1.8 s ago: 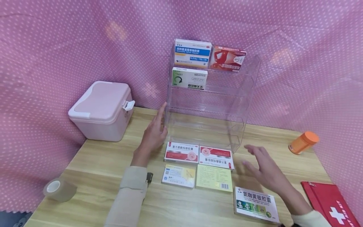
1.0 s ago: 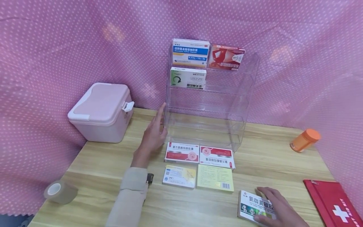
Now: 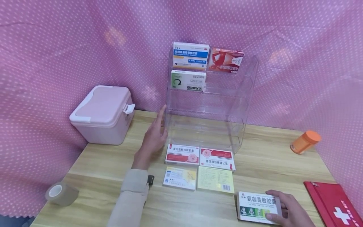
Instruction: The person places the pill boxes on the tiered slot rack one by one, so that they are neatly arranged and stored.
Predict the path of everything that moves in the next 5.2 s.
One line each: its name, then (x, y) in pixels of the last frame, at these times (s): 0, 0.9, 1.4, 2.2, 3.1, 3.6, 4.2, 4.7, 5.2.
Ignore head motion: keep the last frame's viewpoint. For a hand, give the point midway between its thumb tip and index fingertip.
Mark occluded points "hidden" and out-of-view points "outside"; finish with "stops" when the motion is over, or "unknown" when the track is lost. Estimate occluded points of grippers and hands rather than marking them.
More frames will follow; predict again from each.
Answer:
white medicine box with green pictures: (259, 208) (259, 179) (262, 164) (264, 140) (261, 116) (255, 97) (243, 77) (225, 77) (222, 79)
right hand: (262, 202) (271, 179) (274, 164) (277, 141) (274, 118) (269, 98) (255, 75) (237, 71) (233, 73)

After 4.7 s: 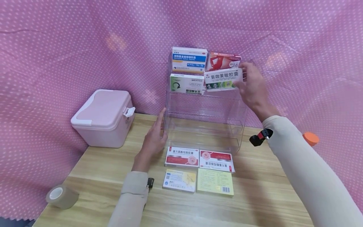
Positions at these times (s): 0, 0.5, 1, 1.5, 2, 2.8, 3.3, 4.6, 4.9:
red and white medicine box: (217, 161) (217, 161) (217, 161) (217, 161) (217, 161) (217, 161) (230, 166) (235, 162) (237, 158)
right hand: (234, 74) (231, 76) (231, 81) (233, 82) (238, 112) (229, 163) (240, 163) (244, 160) (247, 156)

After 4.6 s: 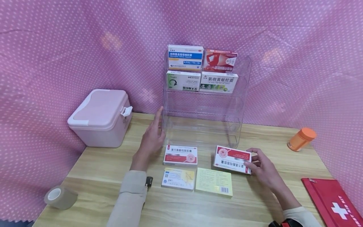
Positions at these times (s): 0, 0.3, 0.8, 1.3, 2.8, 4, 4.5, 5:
red and white medicine box: (233, 160) (235, 156) (237, 147) (236, 140) (219, 104) (201, 102) (184, 101) (183, 101)
right hand: (242, 157) (245, 153) (247, 145) (247, 138) (232, 101) (213, 97) (197, 98) (197, 100)

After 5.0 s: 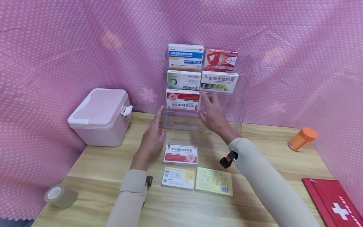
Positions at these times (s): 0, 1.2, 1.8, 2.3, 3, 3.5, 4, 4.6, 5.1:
pale yellow medicine box: (214, 181) (214, 181) (214, 181) (213, 182) (213, 183) (215, 184) (217, 180) (222, 172) (227, 162)
right hand: (197, 100) (233, 134) (228, 180) (224, 177) (221, 181) (222, 180) (226, 176) (231, 168) (236, 160)

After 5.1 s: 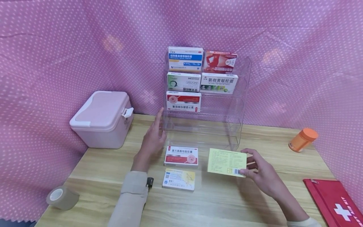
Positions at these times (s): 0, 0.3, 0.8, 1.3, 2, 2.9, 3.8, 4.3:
pale yellow medicine box: (227, 163) (230, 155) (236, 141) (240, 127) (237, 102) (228, 96) (215, 102) (216, 102)
right hand: (236, 160) (240, 154) (246, 141) (251, 128) (249, 104) (239, 92) (227, 98) (230, 100)

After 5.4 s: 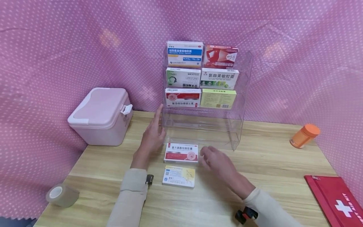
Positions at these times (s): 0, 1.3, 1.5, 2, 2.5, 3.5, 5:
small white and yellow medicine box: (179, 177) (182, 179) (184, 176) (194, 166) (207, 149) (222, 118) (204, 119)
right hand: (198, 157) (191, 171) (193, 168) (203, 159) (217, 145) (233, 117) (215, 116)

